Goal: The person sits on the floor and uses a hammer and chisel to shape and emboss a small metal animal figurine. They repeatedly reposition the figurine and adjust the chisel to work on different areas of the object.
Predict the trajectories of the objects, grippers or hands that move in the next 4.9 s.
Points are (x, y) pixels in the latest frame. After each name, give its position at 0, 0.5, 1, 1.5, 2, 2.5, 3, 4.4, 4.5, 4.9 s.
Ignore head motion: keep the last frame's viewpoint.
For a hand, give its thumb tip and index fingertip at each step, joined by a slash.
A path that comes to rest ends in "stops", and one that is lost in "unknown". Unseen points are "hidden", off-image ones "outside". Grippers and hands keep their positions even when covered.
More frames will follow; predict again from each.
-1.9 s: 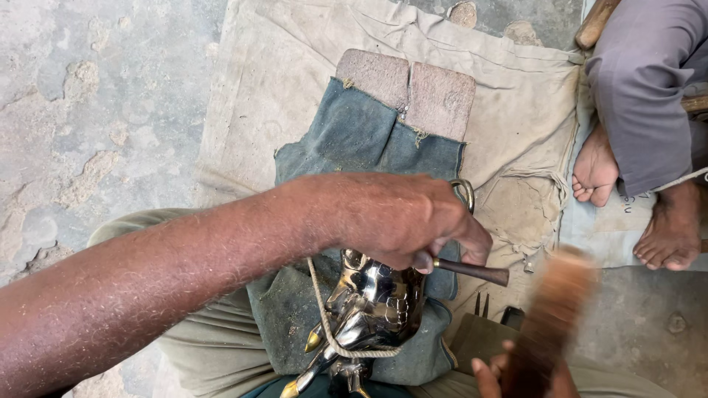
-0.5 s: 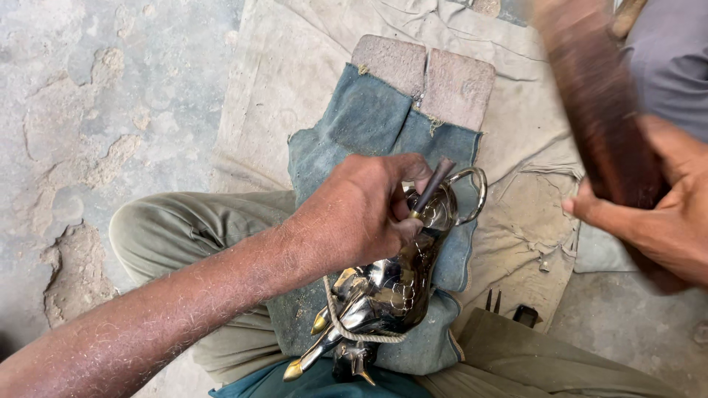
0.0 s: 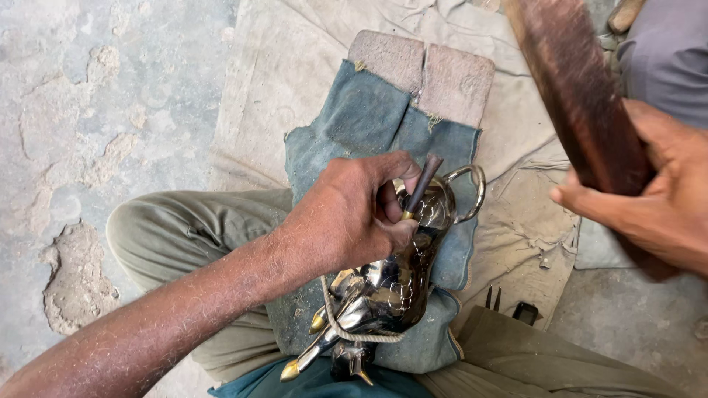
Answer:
dark metal chisel: (421, 186) (428, 204) (432, 216) (432, 212) (429, 235) (461, 258) (475, 283) (258, 371) (216, 384) (157, 231)
wooden mallet stick: (590, 116) (634, 146) (610, 164) (621, 107) (605, 133) (693, 192) (686, 283) outside outside outside
left hand: (407, 234)/(411, 201) (415, 250)/(418, 208) (444, 260)/(424, 229) (433, 261)/(420, 231) (428, 283)/(418, 253) (431, 303)/(450, 260) (432, 323)/(464, 287) (204, 343)/(262, 356) (183, 352)/(228, 375) (153, 288)/(148, 254)
right hand: (566, 186)/(571, 137) (592, 218)/(611, 178) (658, 228)/(640, 173) (621, 192)/(608, 125) (591, 244)/(566, 180) (611, 251)/(632, 244) (590, 353)/(628, 322) outside outside outside/(483, 375)

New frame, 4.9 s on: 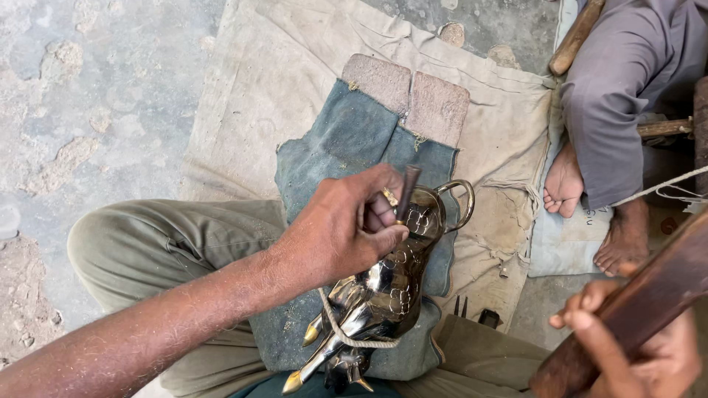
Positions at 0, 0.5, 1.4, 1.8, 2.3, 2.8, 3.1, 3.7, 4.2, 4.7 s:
dark metal chisel: (406, 193) (423, 175) (456, 205) (453, 219) (445, 214) (424, 223) (418, 223) (415, 198) (424, 186) (407, 217)
wooden mallet stick: (636, 310) (537, 92) (629, 183) (527, 273) (561, 294) (571, 342) (574, 310) (525, 150) (514, 145) (515, 144)
left hand: (400, 234)/(399, 209) (427, 212)/(416, 189) (435, 220)/(461, 195) (414, 228)/(465, 211) (411, 228)/(444, 215) (398, 233)/(437, 221) (385, 237)/(428, 214) (399, 234)/(407, 207) (405, 222)/(413, 196) (399, 256)/(399, 227)
right hand: (574, 317)/(612, 278) (563, 138)/(566, 97) (582, 211)/(603, 181) (477, 318)/(496, 297) (486, 324)/(507, 315) (492, 326)/(504, 336) (521, 307)/(566, 276) (533, 189)/(520, 157) (529, 209)/(515, 164) (520, 208)/(515, 172)

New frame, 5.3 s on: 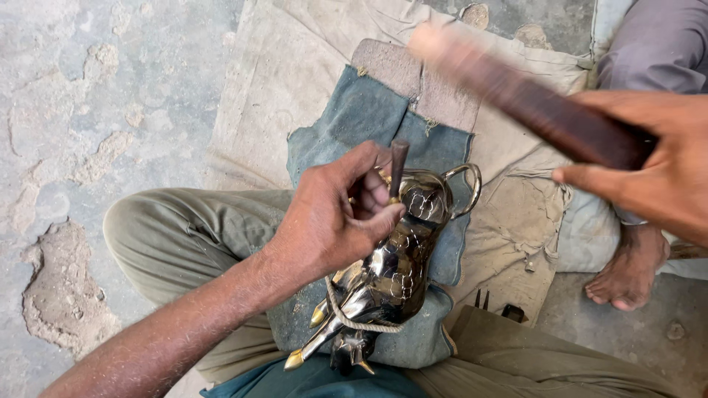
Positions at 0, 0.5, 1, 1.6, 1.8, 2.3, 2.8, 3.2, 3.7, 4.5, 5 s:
dark metal chisel: (397, 171) (412, 200) (403, 200) (414, 198) (426, 219) (439, 231) (448, 245) (462, 301) (432, 362) (336, 366) outside
wooden mallet stick: (542, 105) (575, 143) (544, 168) (530, 166) (542, 197) (552, 214) (580, 207) (567, 261) (622, 377) outside outside
shiny brass bull figurine: (396, 261) (396, 261) (396, 261) (396, 261) (396, 261) (396, 261) (396, 261) (396, 261) (396, 261) (396, 261) (380, 269)
left hand: (394, 213)/(390, 182) (416, 239)/(406, 211) (411, 237)/(397, 205) (410, 243)/(405, 203) (424, 262)/(423, 219) (433, 272)/(432, 235) (440, 285)/(446, 243) (429, 323)/(459, 290) (401, 378)/(439, 341) outside/(339, 381) outside
right hand: (565, 174)/(572, 108) (570, 227)/(589, 149) (596, 212)/(573, 155) (579, 225)/(555, 168) (584, 250)/(561, 193) (590, 265)/(569, 214) (603, 292)/(592, 223) (595, 318)/(611, 302) outside/(574, 369) outside outside

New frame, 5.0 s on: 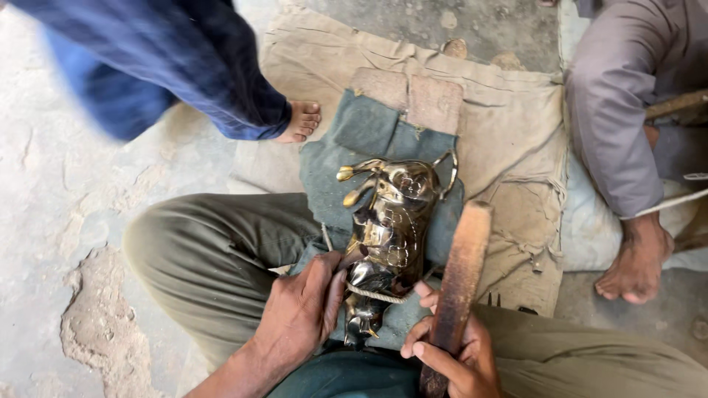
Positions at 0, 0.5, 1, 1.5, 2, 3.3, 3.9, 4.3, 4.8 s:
dark metal chisel: (343, 263) (263, 217) (226, 170) (358, 152) (410, 194) (391, 186) (334, 179) (235, 172) (243, 227)
wooden mallet stick: (456, 298) (388, 281) (389, 259) (467, 248) (489, 274) (481, 255) (563, 278) (533, 342) (489, 288)
shiny brass bull figurine: (387, 234) (367, 201) (369, 192) stops
left hand: (341, 279)/(336, 260) (266, 234)/(259, 218) (233, 187)/(232, 163) (338, 180)/(353, 154) (378, 200)/(409, 189) (358, 185)/(392, 175) (307, 205)/(333, 169) (243, 198)/(237, 165) (259, 241)/(244, 235)
right hand: (420, 350)/(423, 305) (348, 306)/(368, 270) (351, 274)/(377, 249) (428, 280)/(446, 250) (434, 303)/(457, 281) (450, 285)/(460, 254) (488, 275)/(493, 267) (413, 322)/(434, 308) (402, 286)/(417, 280)

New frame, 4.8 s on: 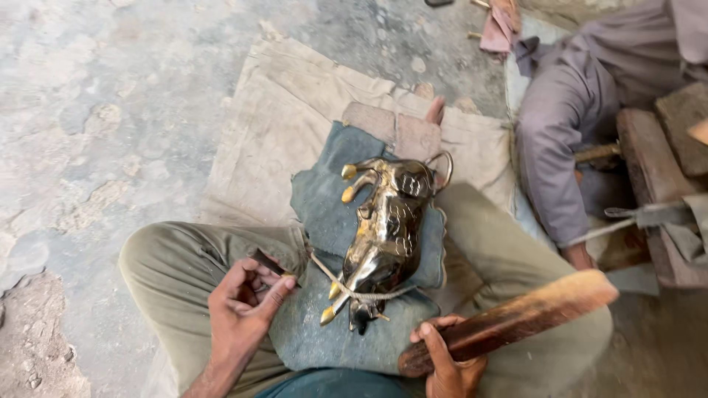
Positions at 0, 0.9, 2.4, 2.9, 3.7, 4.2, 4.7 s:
dark metal chisel: (272, 265) (358, 245) hidden (387, 230) (316, 312) (332, 294) (346, 277)
wooden mallet stick: (509, 323) (477, 267) hidden hidden hidden hidden hidden
shiny brass bull figurine: (385, 230) (385, 230) (385, 230) (401, 190) (354, 273) (348, 264) (370, 265)
white rope loop: (356, 294) (356, 294) (356, 294) (354, 306) (351, 328) (367, 306) (392, 264)
left hand: (289, 280)/(273, 274) (358, 255)/(359, 244) (359, 142)/(346, 137) (390, 277)/(385, 241) (324, 328)/(320, 298) (343, 267)/(344, 253) (382, 276)/(372, 250)
right hand: (426, 322)/(439, 316) (436, 298)/(450, 275) (436, 241)/(461, 218) (398, 239)/(399, 228) (387, 329)/(388, 299) (407, 305)/(407, 298) (440, 301)/(443, 288)

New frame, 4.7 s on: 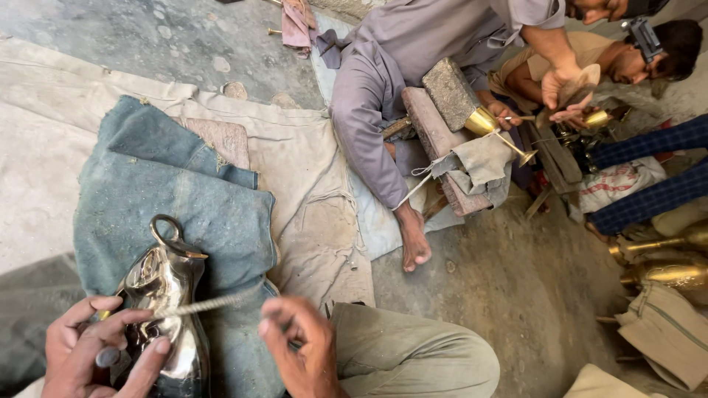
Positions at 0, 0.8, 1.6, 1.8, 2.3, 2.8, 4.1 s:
dark metal chisel: (107, 359) (88, 266) (122, 193) (168, 198) (204, 199) (212, 199) (223, 240)
wooden mallet stick: hidden hidden (368, 283) (399, 223) (347, 200) (325, 181) (338, 236)
shiny brass bull figurine: (164, 321) (181, 278) stops
white rope loop: (199, 305) (165, 223) (188, 198) stops
left hand: (174, 331)/(146, 303) (131, 249)/(127, 232) (133, 213)/(146, 203) (170, 237)/(180, 212) (200, 234)/(206, 196) (206, 231)/(203, 193) (205, 277)/(222, 225)
right hand: (263, 326)/(263, 309) (277, 333)/(274, 313) (369, 304)/(381, 283) (378, 272)/(379, 250) (332, 256)/(335, 217) (338, 232)/(326, 176) (351, 268)/(344, 224)

